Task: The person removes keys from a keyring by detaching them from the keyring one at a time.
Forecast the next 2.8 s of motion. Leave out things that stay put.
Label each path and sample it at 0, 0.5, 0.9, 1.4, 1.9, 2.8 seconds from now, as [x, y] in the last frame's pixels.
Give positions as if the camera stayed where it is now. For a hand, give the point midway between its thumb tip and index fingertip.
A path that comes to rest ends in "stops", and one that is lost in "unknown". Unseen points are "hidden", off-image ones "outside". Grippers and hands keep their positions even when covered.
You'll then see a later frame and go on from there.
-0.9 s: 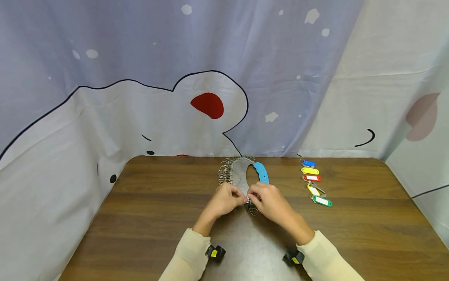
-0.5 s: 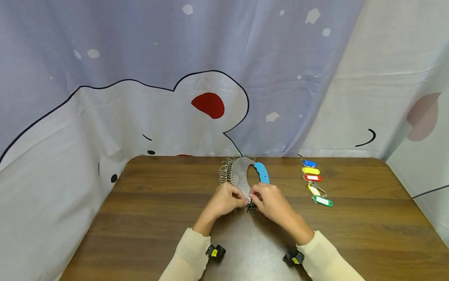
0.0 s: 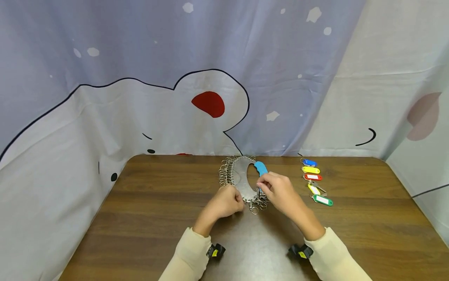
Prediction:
small dark key: [259, 191] [267, 184] [275, 179] [295, 176] [317, 184] hidden
left hand: [237, 206] [244, 211] [245, 195] [242, 184] [235, 185] unknown
right hand: [254, 184] [264, 176] [273, 171] [293, 169] [316, 178] unknown

